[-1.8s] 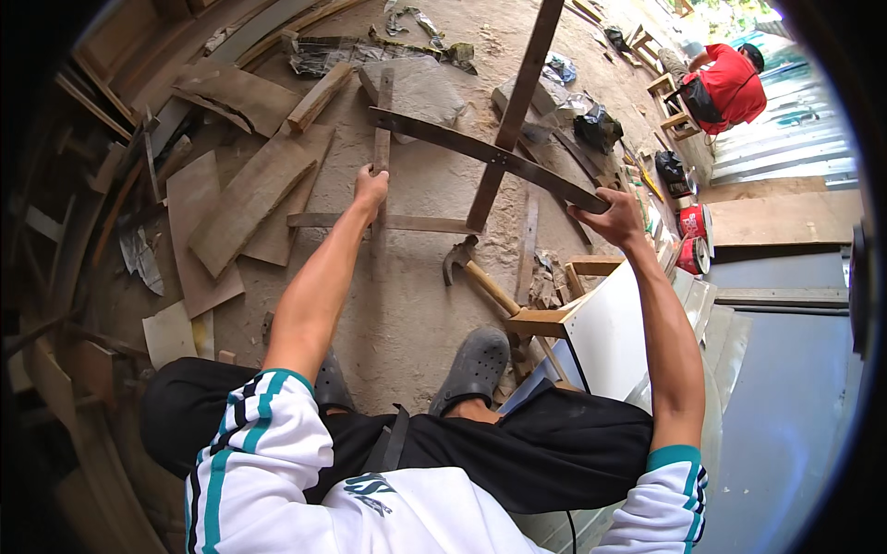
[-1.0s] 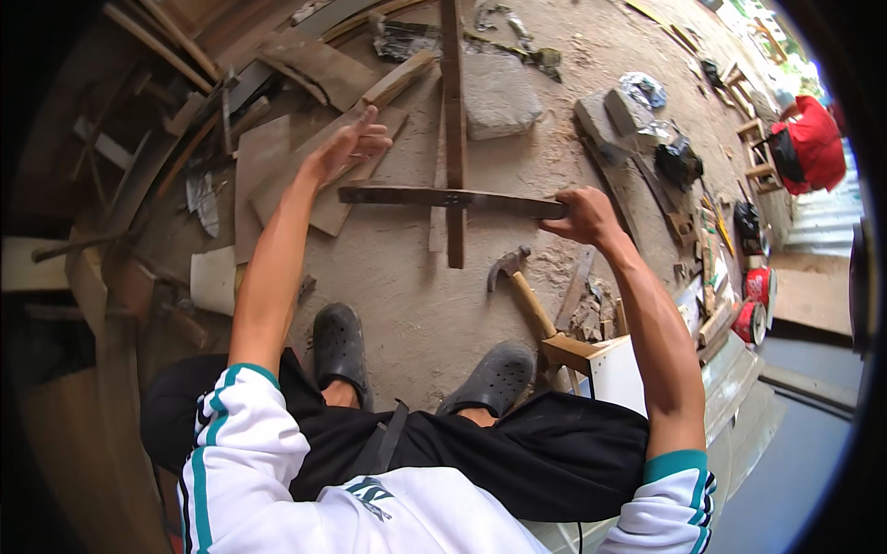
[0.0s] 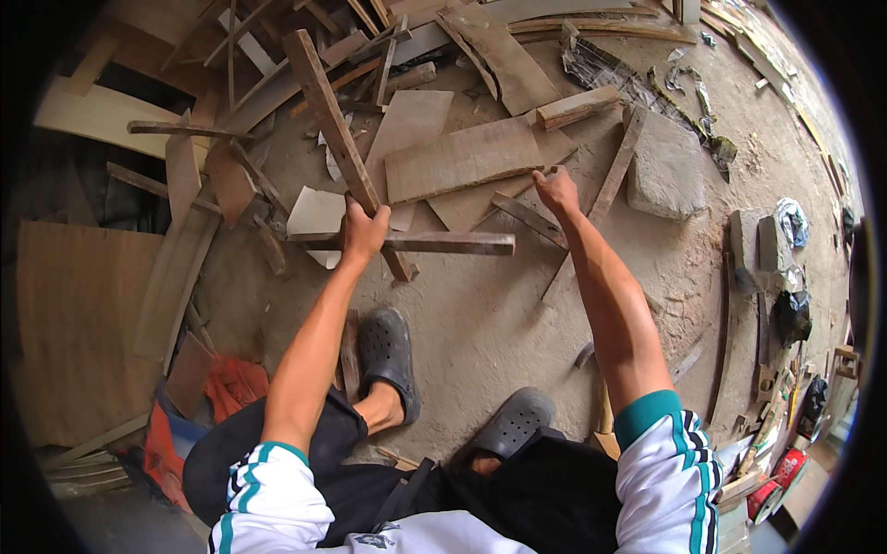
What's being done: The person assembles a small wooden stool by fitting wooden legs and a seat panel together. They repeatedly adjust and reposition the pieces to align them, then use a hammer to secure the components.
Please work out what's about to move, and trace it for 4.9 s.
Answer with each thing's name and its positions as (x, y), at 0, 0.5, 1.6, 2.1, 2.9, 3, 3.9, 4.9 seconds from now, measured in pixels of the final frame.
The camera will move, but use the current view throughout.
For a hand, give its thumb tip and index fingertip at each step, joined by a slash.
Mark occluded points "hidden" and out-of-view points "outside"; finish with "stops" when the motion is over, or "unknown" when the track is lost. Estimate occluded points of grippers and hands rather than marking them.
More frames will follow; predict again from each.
dark wooden cross-shaped leg frame: (360, 191) (356, 215) (410, 177) (408, 188) (430, 199) (440, 195) (476, 215) (480, 207)
pale rectangular wooden seat panel: (462, 161) (457, 149) (539, 262) (541, 256) (539, 257) (541, 257) (581, 277) (555, 268)
left hand: (384, 206)/(366, 198) (382, 227)/(371, 221) (437, 190)/(433, 193) (438, 200)/(435, 203) (468, 213)/(446, 221) (480, 213)/(456, 220) (513, 240)/(489, 236) (518, 238)/(507, 236)
right hand: (533, 171)/(554, 172) (516, 170)/(552, 174) (601, 267)/(575, 242) (600, 287)/(601, 245) (578, 223)/(569, 228) (585, 222)/(576, 227) (576, 227)/(599, 244) (579, 238)/(596, 248)

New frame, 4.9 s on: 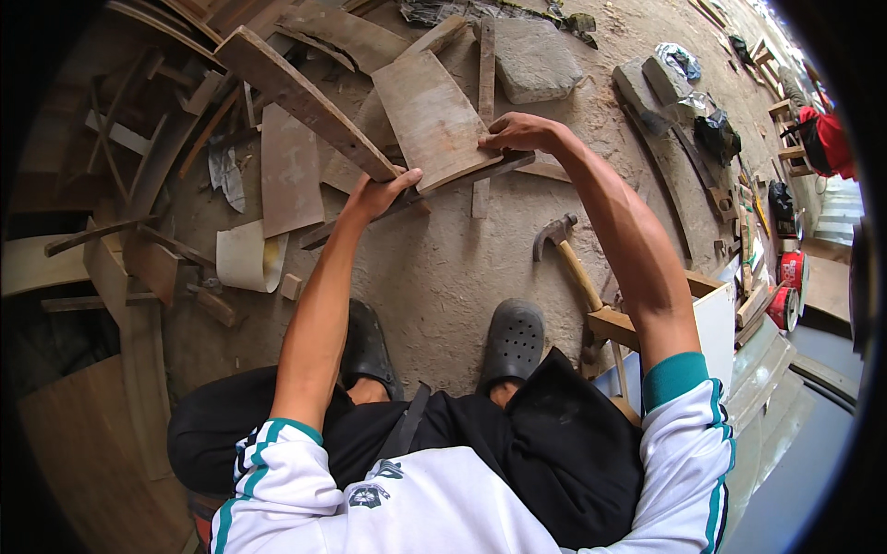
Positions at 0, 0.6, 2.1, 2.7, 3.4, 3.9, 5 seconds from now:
dark wooden cross-shaped leg frame: (374, 163) (367, 168) stops
pale rectangular wooden seat panel: (434, 119) (430, 118) (431, 121) (445, 112) (457, 99) stops
right hand: (475, 145)/(497, 150) (470, 160)/(494, 152) (477, 108)/(491, 141) (486, 116)/(497, 133) (498, 112)/(503, 130) (498, 113)/(508, 128) (510, 110)/(504, 132)

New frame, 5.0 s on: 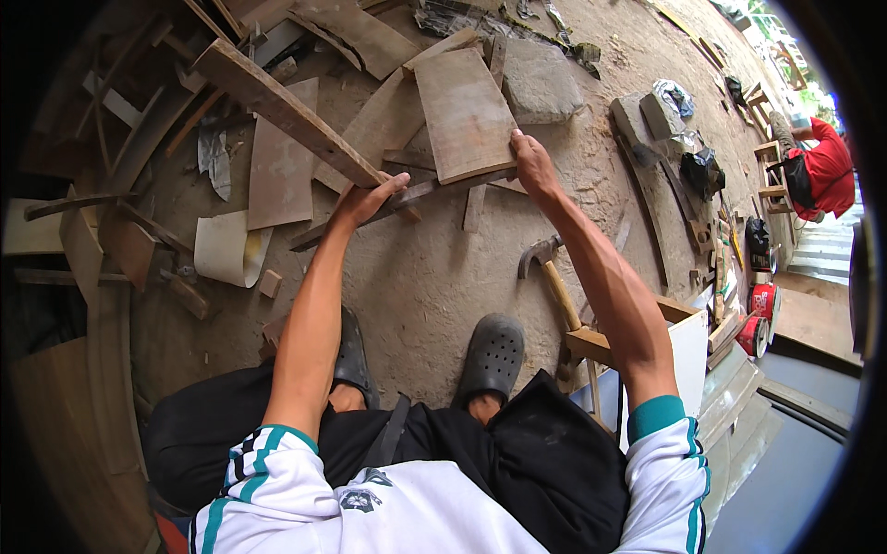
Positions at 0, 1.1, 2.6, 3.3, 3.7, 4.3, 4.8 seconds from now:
dark wooden cross-shaped leg frame: (360, 173) (359, 175) (336, 192) (318, 154) (313, 136) (326, 115) (395, 93)
pale rectangular wooden seat panel: (466, 115) (602, 141) (454, 130) (422, 157) (414, 143) (394, 147) (490, 142)
left hand: (408, 177)/(400, 190) (354, 140)/(365, 163) (394, 166)/(343, 211) (335, 176)/(310, 158) (336, 150)/(308, 136) (336, 136)/(322, 121) (397, 104)/(387, 84)
right hand: (514, 129)/(504, 149) (629, 180)/(610, 180) (481, 180)/(478, 197) (430, 198)/(416, 208) (439, 140)/(438, 142) (428, 152)/(426, 156) (542, 149)/(534, 137)

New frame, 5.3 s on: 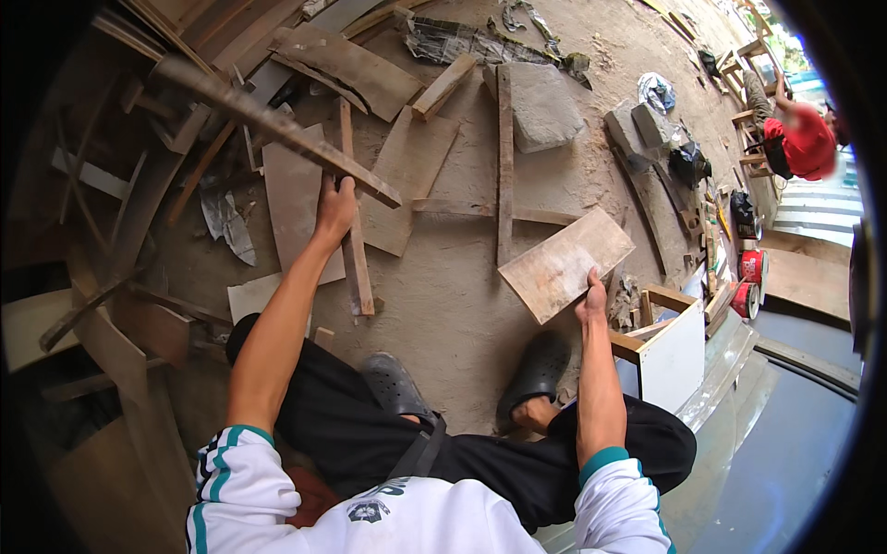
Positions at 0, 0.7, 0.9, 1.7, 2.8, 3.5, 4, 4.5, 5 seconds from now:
dark wooden cross-shaped leg frame: (340, 166) (263, 162) (248, 171) (246, 152) (347, 133) (340, 131) (444, 166) (441, 163) (465, 156)
wooden cross-shaped leg frame: (504, 197) (504, 197) (504, 197) (504, 197) (560, 194) (640, 165) (588, 176) (580, 183) (569, 185)
long brown plywood board: (409, 173) (409, 173) (408, 173) (309, 210) (302, 187) stops
left hand: (346, 178)/(338, 163) (270, 172)/(273, 172) (251, 179)/(258, 181) (249, 158)/(255, 160) (347, 143)/(345, 138) (339, 139)/(344, 154) (449, 175)/(439, 158) (461, 168)/(425, 126) (495, 63)/(480, 61)
right hand: (592, 265)/(579, 259) (384, 223)/(429, 228) (396, 227)/(430, 231) (320, 260)/(333, 247) (482, 223)/(506, 195) (537, 164)/(560, 164) (511, 200)/(516, 198) (503, 218)/(502, 214) (492, 219)/(491, 215)

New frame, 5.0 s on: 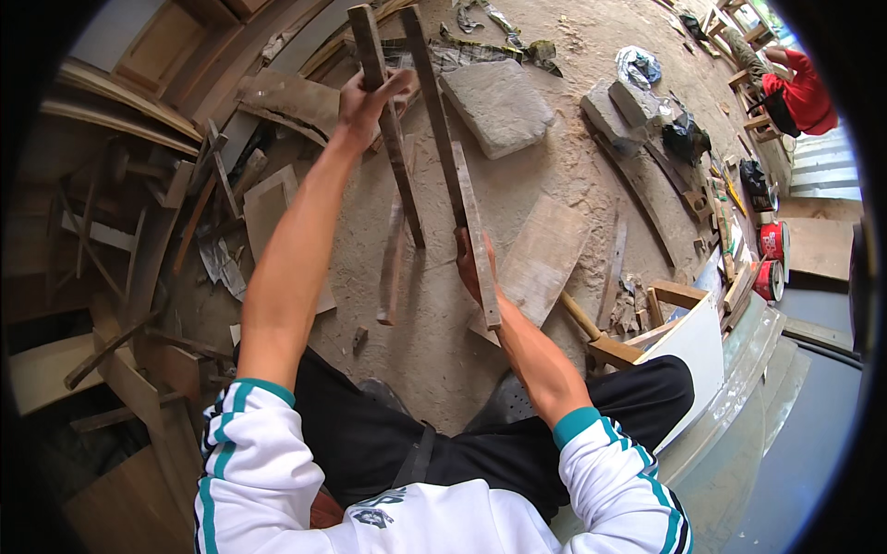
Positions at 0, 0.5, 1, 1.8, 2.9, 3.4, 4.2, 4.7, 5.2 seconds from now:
dark wooden cross-shaped leg frame: (402, 180) (406, 188) (394, 197) (397, 195) (391, 196) (396, 192) (407, 176) (409, 176) (402, 177)
wooden cross-shaped leg frame: (460, 201) (453, 196) (439, 198) (434, 195) (424, 185) (429, 185) (466, 168) (480, 166) (472, 168)
pale rectangular wooden seat panel: (536, 267) (536, 267) (550, 264) (487, 250) (474, 238) (473, 249) (472, 240) (487, 235) (485, 237)
left hand: (409, 76)/(401, 77) (441, 73)/(430, 63) (393, 79)/(381, 76) (374, 88)/(361, 92) (375, 93)/(360, 102) (395, 115)/(382, 110) (415, 158)/(405, 162) (428, 189)/(409, 191) (422, 195)/(402, 187)
right hand: (461, 235)/(461, 230) (531, 250)/(553, 239) (562, 262)/(581, 266) (511, 247)/(527, 252) (499, 194)/(516, 206) (512, 214)/(527, 227) (508, 230)/(514, 246) (516, 224)/(533, 246) (536, 216)/(547, 256)

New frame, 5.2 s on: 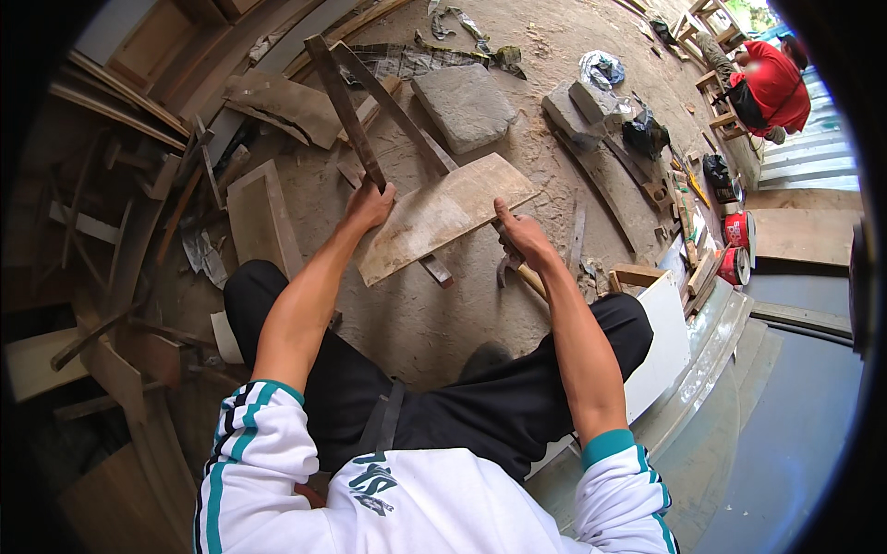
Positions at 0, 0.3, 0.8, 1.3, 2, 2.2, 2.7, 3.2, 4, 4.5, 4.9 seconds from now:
dark wooden cross-shaped leg frame: (374, 170) (374, 171) (351, 175) (351, 178) (351, 177) (352, 175) (346, 179) stops
pale rectangular wooden seat panel: (448, 216) (445, 217) (419, 218) stops
left hand: (393, 186)/(375, 180) (392, 189)/(375, 185) (371, 193)/(353, 186) (369, 194)/(352, 186) (372, 189)/(355, 183) (374, 187)/(356, 185) (369, 189)/(352, 186) (368, 196)/(353, 190) stops
right hand: (494, 200)/(506, 237) (494, 202)/(497, 237) (470, 205)/(478, 236) (480, 204)/(485, 236) (486, 208)/(491, 239) (488, 210)/(494, 242) (485, 208)/(491, 241) (484, 203)/(492, 235) (487, 201)/(493, 235) (493, 192)/(494, 219) (497, 191)/(504, 200)

